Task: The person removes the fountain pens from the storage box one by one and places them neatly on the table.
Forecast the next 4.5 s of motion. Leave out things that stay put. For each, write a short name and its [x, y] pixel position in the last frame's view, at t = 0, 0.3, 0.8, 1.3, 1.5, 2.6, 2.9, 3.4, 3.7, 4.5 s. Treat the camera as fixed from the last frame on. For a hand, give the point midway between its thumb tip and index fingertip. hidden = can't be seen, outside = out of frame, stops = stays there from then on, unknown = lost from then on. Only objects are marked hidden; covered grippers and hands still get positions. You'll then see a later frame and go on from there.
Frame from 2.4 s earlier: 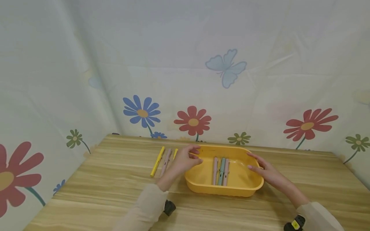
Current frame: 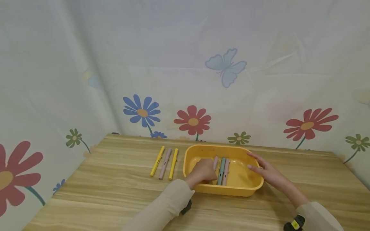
pink fountain pen: [214, 169] [214, 167] [213, 165] [210, 162] [207, 160] [183, 155] [175, 154] [165, 155] [159, 154] [150, 157]
left hand: [208, 175] [210, 170] [211, 161] [207, 156] [205, 155] [182, 149] [174, 149] [165, 150] [159, 150] [150, 153]

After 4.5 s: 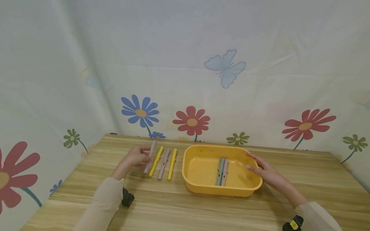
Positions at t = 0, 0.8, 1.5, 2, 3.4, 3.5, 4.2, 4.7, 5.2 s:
left hand: [149, 153] [147, 157] [148, 157] [147, 158] [174, 149] [177, 149] [204, 155] [217, 160] [217, 167]

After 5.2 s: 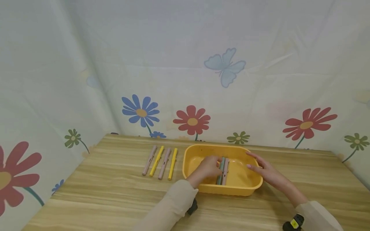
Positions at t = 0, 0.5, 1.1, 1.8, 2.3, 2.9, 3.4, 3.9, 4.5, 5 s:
teal fountain pen: [221, 171] [221, 170] [219, 170] [215, 167] [211, 163] [202, 157] [190, 154] [179, 154] [166, 154] [153, 156]
left hand: [217, 166] [214, 174] [212, 173] [213, 165] [210, 159] [201, 153] [190, 151] [179, 150] [166, 150] [153, 151]

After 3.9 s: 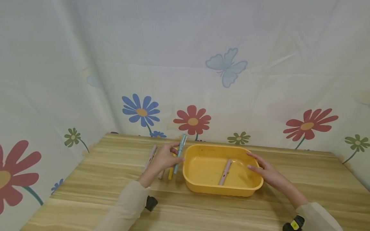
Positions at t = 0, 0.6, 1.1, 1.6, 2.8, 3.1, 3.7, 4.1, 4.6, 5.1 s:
teal fountain pen: [180, 154] [167, 154] [153, 156] [144, 156] [141, 157] stops
left hand: [179, 150] [166, 150] [153, 151] [144, 150] [141, 153] [141, 155] [141, 156] [140, 154] [148, 148] [169, 146]

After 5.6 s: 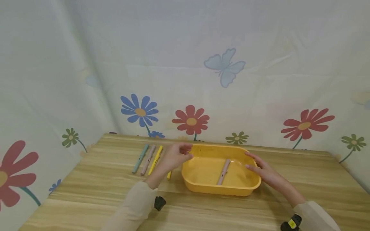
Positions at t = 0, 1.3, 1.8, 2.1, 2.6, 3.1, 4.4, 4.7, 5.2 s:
pink fountain pen: [224, 172] [224, 172] [224, 171] [224, 172] [223, 172] [220, 173] [199, 156] [190, 155] [176, 154]
left hand: [189, 150] [220, 165] [220, 175] [217, 176] [216, 177] [213, 177] [196, 154] [187, 153] [173, 153]

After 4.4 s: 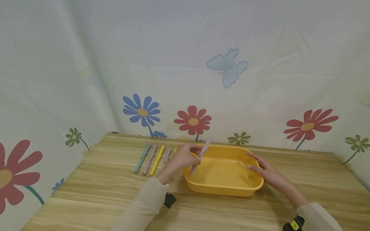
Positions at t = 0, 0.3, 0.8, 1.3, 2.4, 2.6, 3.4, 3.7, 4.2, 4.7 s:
pink fountain pen: [201, 156] [192, 155] [178, 155] [165, 155] [144, 157] [141, 157] [134, 158] stops
left hand: [198, 154] [189, 153] [175, 153] [164, 153] [142, 155] [139, 155] [132, 156] stops

